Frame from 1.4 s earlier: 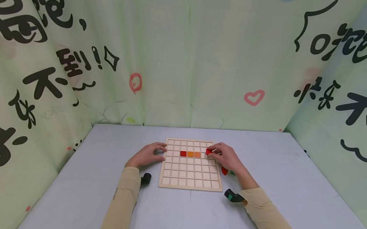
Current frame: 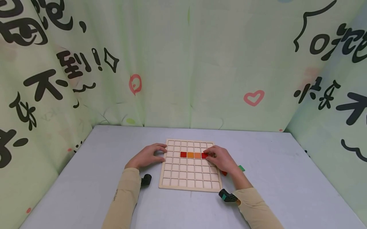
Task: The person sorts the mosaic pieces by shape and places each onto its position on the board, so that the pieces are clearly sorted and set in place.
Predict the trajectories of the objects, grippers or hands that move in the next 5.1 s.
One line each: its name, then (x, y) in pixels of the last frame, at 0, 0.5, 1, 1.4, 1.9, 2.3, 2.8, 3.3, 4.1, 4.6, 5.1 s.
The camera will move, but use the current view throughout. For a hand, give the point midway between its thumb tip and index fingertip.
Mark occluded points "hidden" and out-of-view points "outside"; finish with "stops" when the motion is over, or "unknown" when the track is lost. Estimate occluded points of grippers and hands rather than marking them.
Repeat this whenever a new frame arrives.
right hand: (209, 154) (210, 154) (210, 154) (210, 154) (211, 153) (220, 153) (236, 159) (245, 164) (243, 166) (243, 163) (241, 163)

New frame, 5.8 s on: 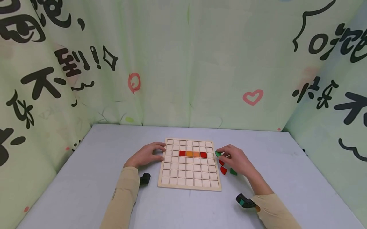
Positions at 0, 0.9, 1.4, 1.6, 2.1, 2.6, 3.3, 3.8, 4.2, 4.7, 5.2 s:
green quarter-circle tile: (218, 155) (193, 152) (185, 157) (183, 159) stops
right hand: (222, 154) (197, 152) (190, 157) (188, 159) (187, 159) (187, 159) (187, 158) (187, 158) (187, 158) (189, 156) (191, 156)

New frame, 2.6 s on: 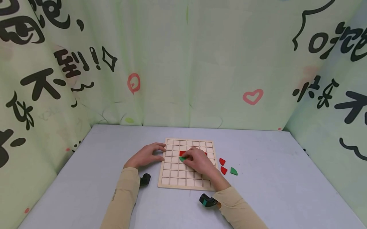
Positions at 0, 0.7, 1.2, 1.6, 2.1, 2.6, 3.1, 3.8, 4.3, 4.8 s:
right hand: (187, 159) (187, 159) (187, 158) (187, 159) (189, 156) (191, 156) (206, 155) (236, 161) (238, 170) (234, 168)

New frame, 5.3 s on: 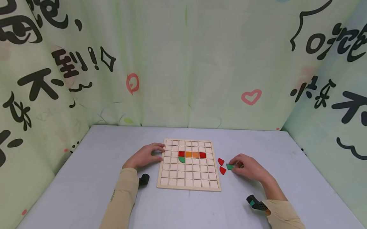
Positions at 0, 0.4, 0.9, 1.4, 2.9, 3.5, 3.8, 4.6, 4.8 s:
green quarter-circle tile: (230, 167) (231, 166) (233, 166) (230, 165) (207, 158) (194, 159) (191, 160) stops
right hand: (234, 166) (233, 165) (234, 167) (234, 164) (211, 159) (199, 159) (195, 160) stops

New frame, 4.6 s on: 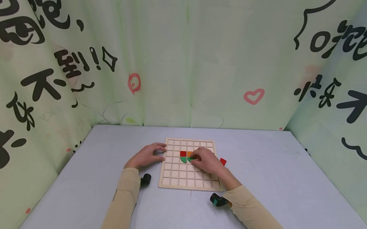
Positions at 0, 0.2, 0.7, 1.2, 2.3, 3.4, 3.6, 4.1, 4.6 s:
right hand: (195, 159) (195, 159) (195, 159) (196, 159) (231, 156) (230, 160) (228, 160) stops

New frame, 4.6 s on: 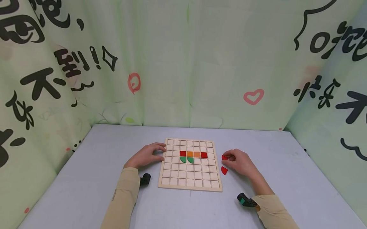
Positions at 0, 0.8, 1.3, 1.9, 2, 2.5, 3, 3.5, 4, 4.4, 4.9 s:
red quarter-circle tile: (224, 157) (224, 158) (225, 157) (221, 155) (220, 155) (211, 155) (200, 159) stops
right hand: (227, 157) (228, 158) (228, 158) (225, 155) (224, 155) (214, 156) (204, 158) stops

